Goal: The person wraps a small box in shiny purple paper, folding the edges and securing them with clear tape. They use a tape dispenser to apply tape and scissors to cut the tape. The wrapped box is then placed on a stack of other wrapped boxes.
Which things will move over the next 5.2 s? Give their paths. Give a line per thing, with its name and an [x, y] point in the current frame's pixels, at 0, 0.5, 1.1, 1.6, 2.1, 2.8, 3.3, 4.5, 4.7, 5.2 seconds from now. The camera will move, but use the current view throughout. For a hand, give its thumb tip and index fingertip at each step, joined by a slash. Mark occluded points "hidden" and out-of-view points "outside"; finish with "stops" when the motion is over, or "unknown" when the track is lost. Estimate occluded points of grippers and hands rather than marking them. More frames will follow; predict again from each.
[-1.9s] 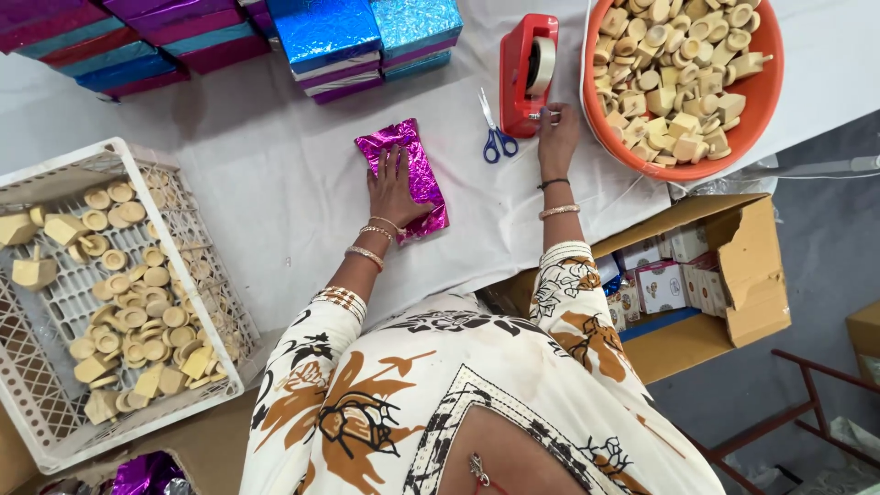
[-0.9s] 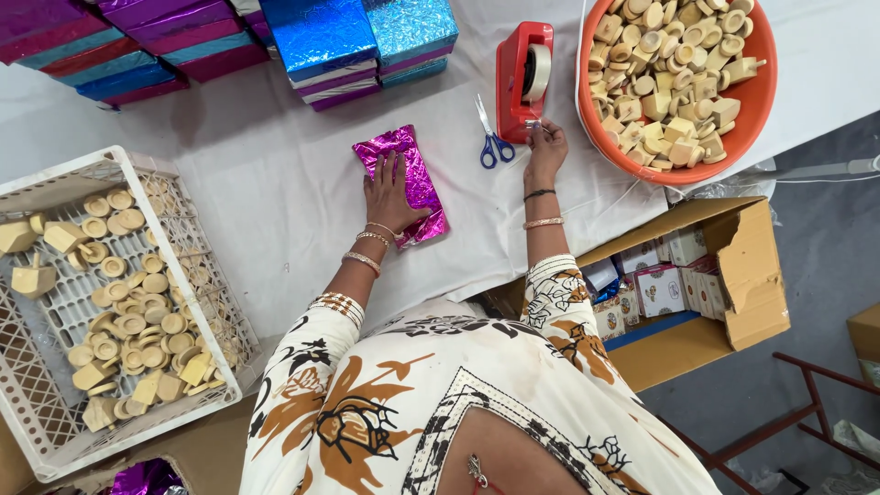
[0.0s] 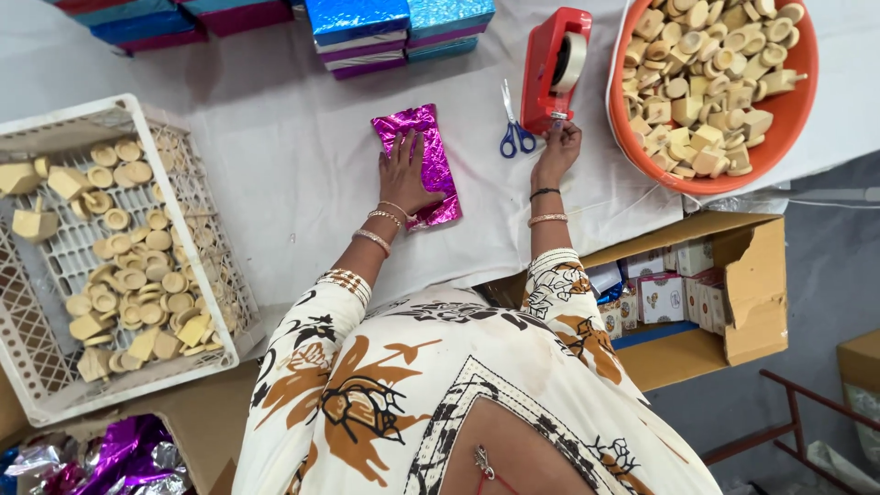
right hand: [559, 120]/[561, 122] [483, 172]/[484, 170] [437, 165]/[440, 164] [434, 169]/[441, 163] [448, 156]/[460, 151] [436, 165]/[423, 129] [577, 119]/[582, 112] [572, 110]/[578, 111] [570, 114]/[576, 117] [564, 123]/[570, 125]

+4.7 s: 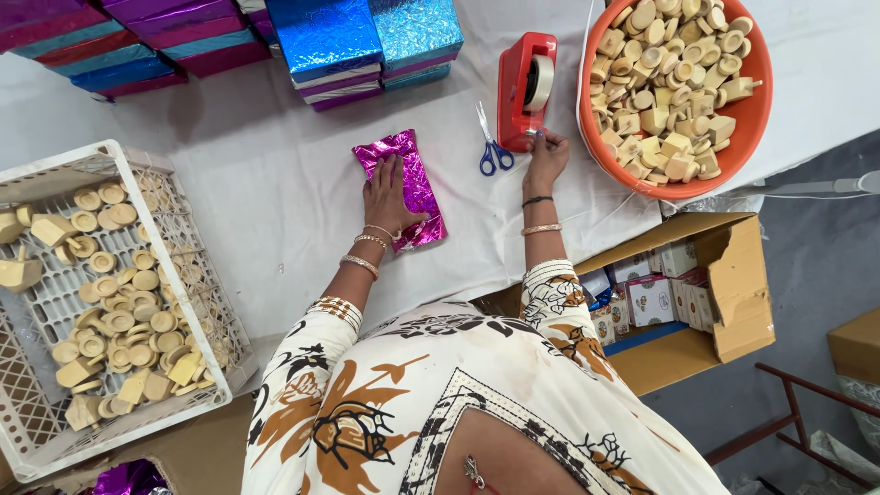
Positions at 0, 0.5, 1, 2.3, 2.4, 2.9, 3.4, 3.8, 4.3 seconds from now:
left hand: [428, 221]/[399, 156] [426, 222]/[399, 156] [426, 222]/[398, 157] [426, 220]/[397, 157] [426, 220]/[397, 156] [425, 222]/[399, 159] [425, 222]/[399, 158] [427, 220]/[401, 153] [403, 179]/[354, 161]
right hand: [540, 130]/[546, 132] [536, 139]/[541, 140] [535, 137]/[539, 143] [478, 172]/[485, 170] [452, 173]/[461, 165] [406, 170]/[410, 158] [412, 168]/[421, 143] [429, 151]/[431, 150] [407, 172]/[418, 150]

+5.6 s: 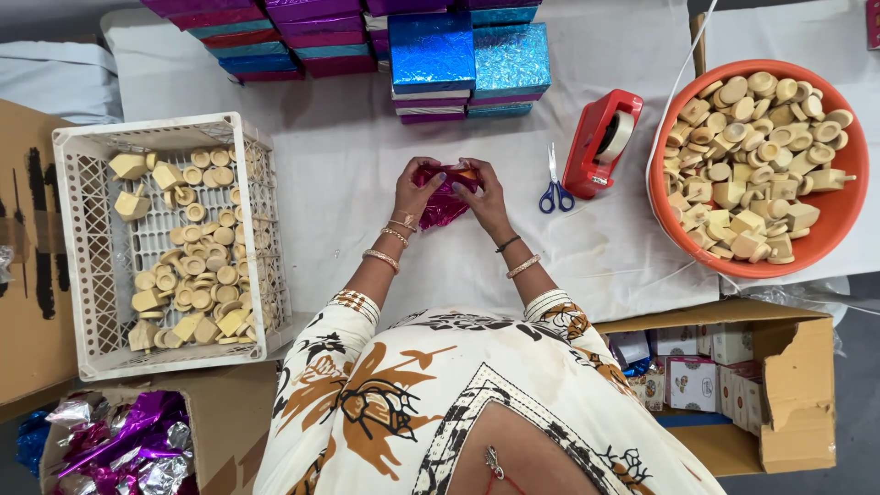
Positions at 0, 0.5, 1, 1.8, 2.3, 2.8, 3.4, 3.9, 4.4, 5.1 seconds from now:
left hand: [445, 175]/[437, 165] [441, 179]/[429, 161] [443, 177]/[439, 170] [423, 167]/[405, 143] [438, 172]/[425, 151] [444, 173]/[435, 162] [442, 176]/[430, 164] [444, 175]/[434, 160] stops
right hand: [453, 186]/[465, 159] [456, 182]/[466, 163] [458, 179]/[464, 163] [456, 176]/[469, 165] [454, 177]/[472, 164] [457, 179]/[470, 165] [463, 174]/[483, 164] [462, 182]/[472, 169] [464, 173]/[474, 165] [451, 177]/[460, 167]

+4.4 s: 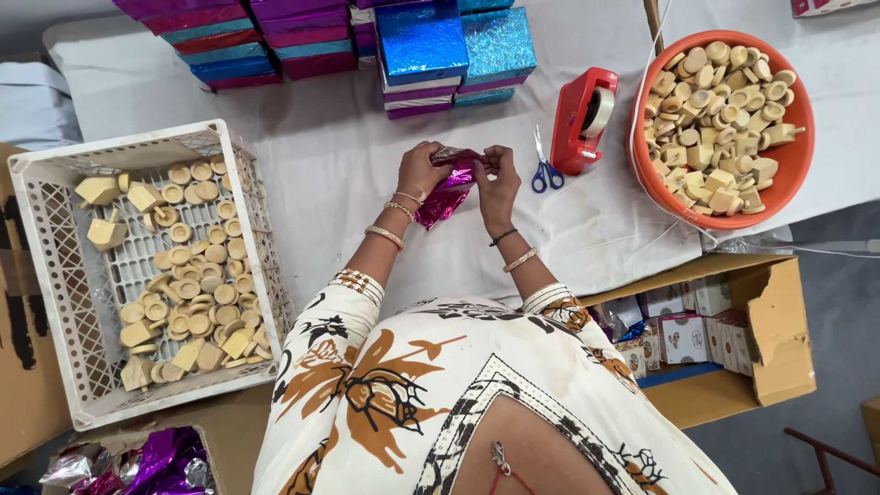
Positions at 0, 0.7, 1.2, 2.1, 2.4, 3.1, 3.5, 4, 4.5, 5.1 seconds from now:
left hand: [450, 167]/[444, 153] [454, 161]/[446, 155] [453, 160]/[447, 155] [448, 159]/[437, 129] [457, 168]/[438, 139] [451, 163]/[432, 135] [446, 162]/[431, 138] [426, 183]/[412, 173] [427, 171]/[421, 168] [432, 171]/[430, 164]
right hand: [476, 161]/[486, 152] [465, 166]/[474, 155] [460, 171]/[463, 155] [457, 198]/[445, 176] [460, 197]/[454, 170] [478, 171]/[475, 161] [454, 179]/[453, 172] [457, 181]/[439, 159] [458, 180]/[434, 159] [455, 173]/[436, 155]

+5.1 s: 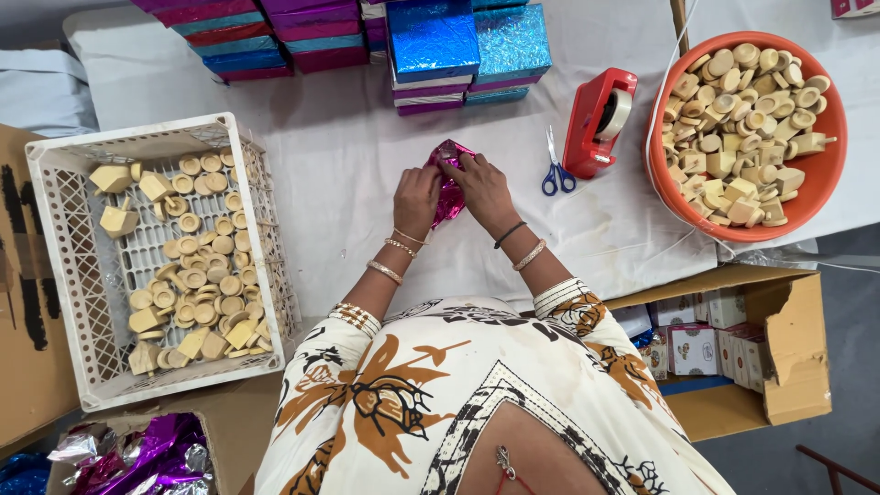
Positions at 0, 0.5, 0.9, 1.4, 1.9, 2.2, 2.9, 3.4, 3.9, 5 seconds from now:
left hand: [439, 178]/[437, 172] [431, 183]/[425, 184] [429, 181]/[424, 176] [429, 178]/[426, 174] [437, 182]/[439, 177] [439, 186]/[442, 172] [447, 196]/[450, 180] [407, 188]/[417, 177] [441, 196]/[445, 181] [463, 210]/[462, 175]
right hand: [463, 180]/[444, 162] [467, 181]/[445, 160] [466, 184]/[440, 167] [461, 181]/[442, 171] [462, 176]/[446, 161] [467, 172]/[458, 152] [464, 184]/[438, 162] [466, 179]/[444, 163] [463, 181]/[444, 166] [475, 171]/[461, 141]

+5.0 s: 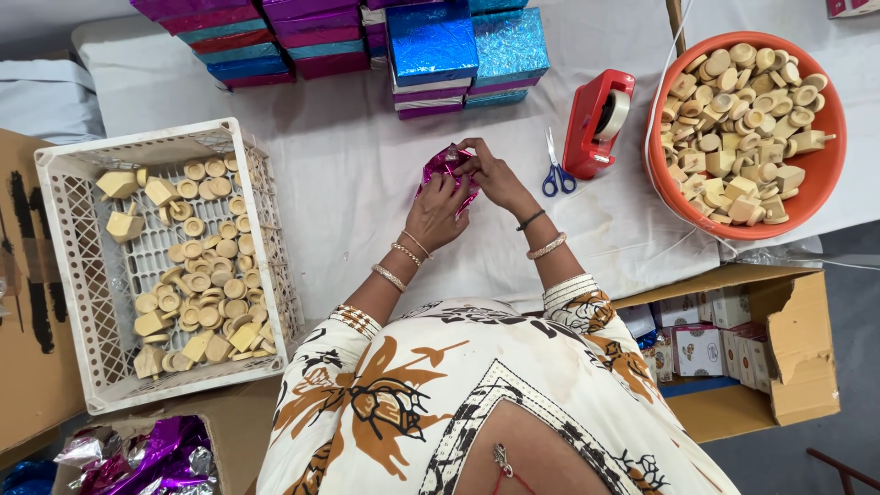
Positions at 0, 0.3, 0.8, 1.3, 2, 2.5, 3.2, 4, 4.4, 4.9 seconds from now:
left hand: [464, 212]/[463, 177] [466, 215]/[460, 178] [462, 213]/[460, 176] [461, 212]/[463, 175] [457, 213]/[456, 175] [454, 212]/[456, 175] [456, 210]/[453, 166] [441, 181]/[436, 169] stops
right hand: [476, 174]/[461, 144] [477, 176]/[457, 152] [446, 158]/[442, 132] [473, 124]/[473, 117] [473, 161]/[474, 150] [470, 174]/[467, 163] [469, 177]/[470, 162] [463, 174]/[459, 167] [467, 179]/[451, 170] [462, 172]/[453, 164]

